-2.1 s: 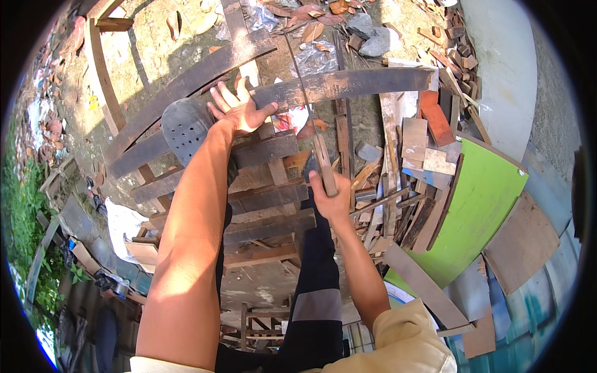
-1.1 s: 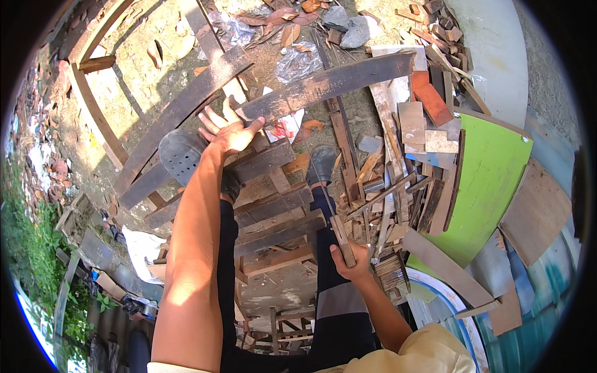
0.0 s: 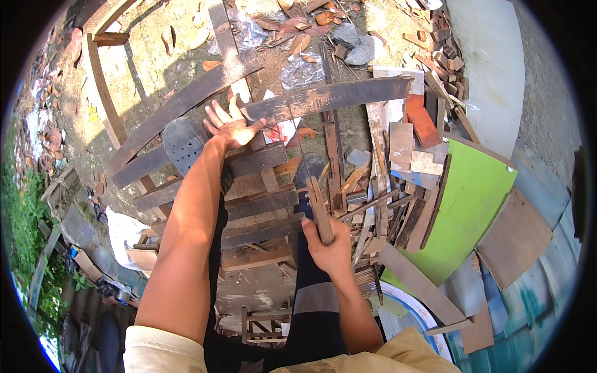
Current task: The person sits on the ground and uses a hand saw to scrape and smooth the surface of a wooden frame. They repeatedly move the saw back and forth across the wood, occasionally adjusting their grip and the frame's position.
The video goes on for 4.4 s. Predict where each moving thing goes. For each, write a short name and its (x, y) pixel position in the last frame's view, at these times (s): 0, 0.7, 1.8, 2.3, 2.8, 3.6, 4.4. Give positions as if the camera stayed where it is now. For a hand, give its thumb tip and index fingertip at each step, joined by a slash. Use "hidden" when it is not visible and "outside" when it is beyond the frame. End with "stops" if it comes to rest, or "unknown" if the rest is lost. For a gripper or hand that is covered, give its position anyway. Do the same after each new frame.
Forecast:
hand saw with wooden handle: (312, 183) (320, 208) (306, 161) (294, 105) (298, 110) (310, 191) (315, 212)
left hand: (267, 123)/(231, 96) (267, 124)/(230, 97) (265, 124)/(234, 93) (270, 128)/(239, 97) (273, 126)/(243, 96) (267, 124)/(235, 94) (263, 128)/(232, 96)
right hand: (306, 220)/(309, 229) (312, 248)/(317, 260) (303, 201)/(310, 213) (289, 136)/(292, 145) (293, 138)/(298, 153) (306, 218)/(312, 229) (308, 235)/(312, 243)

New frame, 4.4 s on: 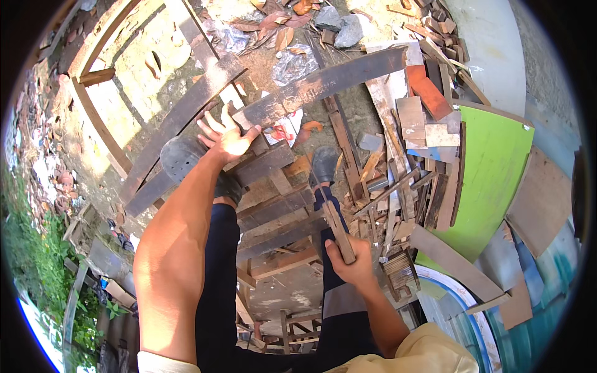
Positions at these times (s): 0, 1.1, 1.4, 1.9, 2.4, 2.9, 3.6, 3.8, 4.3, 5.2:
hand saw with wooden handle: (328, 205) (331, 208) (292, 100) (297, 113) (329, 193) (336, 212) (322, 174) (294, 110) (294, 108) (327, 193)
right hand: (325, 231)/(331, 239) (328, 236)/(332, 241) (296, 139)/(304, 152) (300, 150)/(309, 162) (327, 217)/(337, 229) (330, 235)/(338, 243) (316, 195)/(323, 203) (295, 147)/(306, 159) (298, 147)/(305, 158) (325, 212)/(331, 218)

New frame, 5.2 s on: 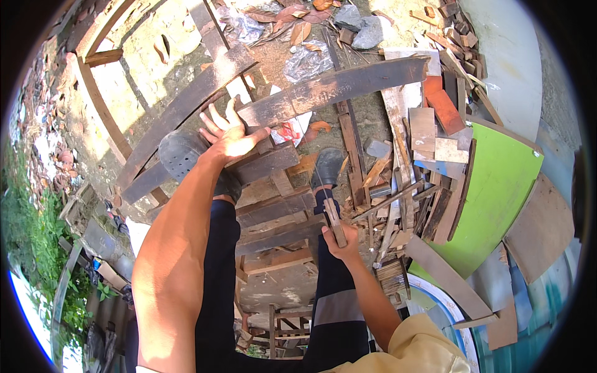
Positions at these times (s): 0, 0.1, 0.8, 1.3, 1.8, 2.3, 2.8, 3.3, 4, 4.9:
hand saw with wooden handle: (328, 202) (326, 188) (303, 112) (325, 194) (328, 214) (321, 193) (302, 128) (302, 99) (306, 152) (311, 142)
right hand: (324, 222)/(330, 229) (320, 204)/(326, 212) (303, 154)/(308, 166) (322, 227)/(325, 230) (322, 245)/(332, 260) (317, 228)/(325, 242) (300, 170)/(309, 185) (294, 134)/(300, 147) (305, 195)/(311, 203) (305, 179)/(314, 192)

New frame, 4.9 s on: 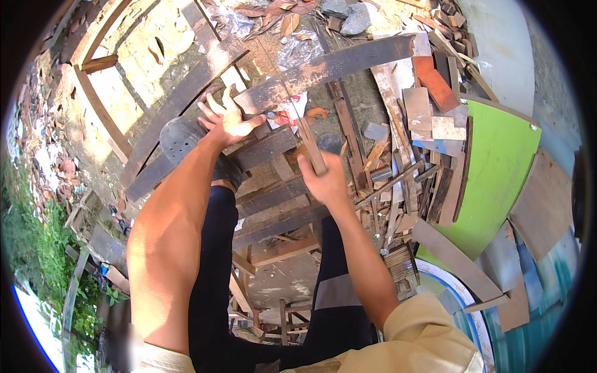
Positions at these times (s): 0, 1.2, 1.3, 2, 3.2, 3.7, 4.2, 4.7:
hand saw with wooden handle: (302, 123) (306, 139) (298, 120) (285, 83) (287, 91) (307, 139) (322, 178) (319, 184)
right hand: (301, 158)/(310, 171) (313, 201)/(321, 206) (300, 161)/(308, 166) (281, 110)/(293, 123) (285, 119)/(294, 131) (312, 168)/(318, 179) (327, 207)/(329, 208) (323, 210)/(327, 213)

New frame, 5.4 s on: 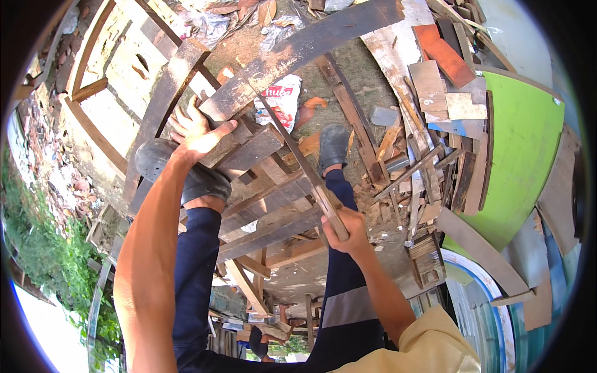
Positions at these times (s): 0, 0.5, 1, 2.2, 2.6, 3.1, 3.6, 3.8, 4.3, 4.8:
hand saw with wooden handle: (315, 185) (318, 189) (295, 154) (296, 158) (274, 98) (342, 169) (347, 179) (356, 181) (358, 180) (357, 173)
long dark wooden plank: (232, 97) (231, 94) (231, 92) (221, 100) (225, 98) (221, 98) (203, 113) (201, 109) (201, 102) (218, 123)
left hand: (233, 122)/(189, 94) (236, 122)/(190, 96) (237, 120)/(191, 93) (234, 124)/(190, 93) (236, 122)/(191, 93) (232, 110)/(188, 94) (259, 97)/(256, 73) (253, 94)/(247, 95) (256, 90)/(245, 94) (251, 75)/(242, 72)
right hand: (323, 218)/(325, 215) (326, 223)/(327, 219) (305, 194)/(308, 193) (307, 201)/(312, 204) (286, 133)/(292, 140) (343, 206)/(346, 207) (342, 220)/(346, 219) (347, 221)/(354, 224) (348, 219)/(353, 220) (347, 215)/(352, 216)

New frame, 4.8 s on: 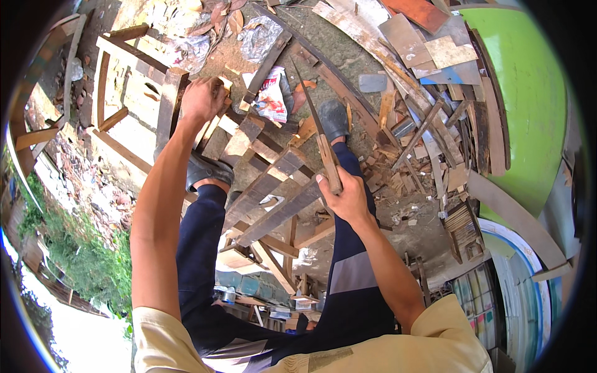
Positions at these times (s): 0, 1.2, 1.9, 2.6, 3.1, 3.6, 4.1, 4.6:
hand saw with wooden handle: (322, 138) (245, 137) (244, 123) (305, 142) (334, 137) (298, 126) (277, 133) (291, 111)
long dark wooden plank: (209, 126) (204, 107) (217, 101) (202, 131) (202, 131) (210, 114) (217, 112) (193, 147)
left hand: (222, 83)/(217, 82) (214, 96)/(187, 107) (226, 96)/(198, 101) (258, 100)/(221, 93) (263, 97)/(228, 87) (230, 105)/(191, 118) (234, 111)/(196, 122) (230, 112)/(199, 122)
right hand: (319, 177)/(328, 179) (254, 178)/(262, 167) (243, 154)/(258, 156) (306, 168)/(320, 173) (335, 162)/(343, 167) (307, 159)/(318, 164) (280, 155)/(294, 155) (299, 142)/(311, 138)

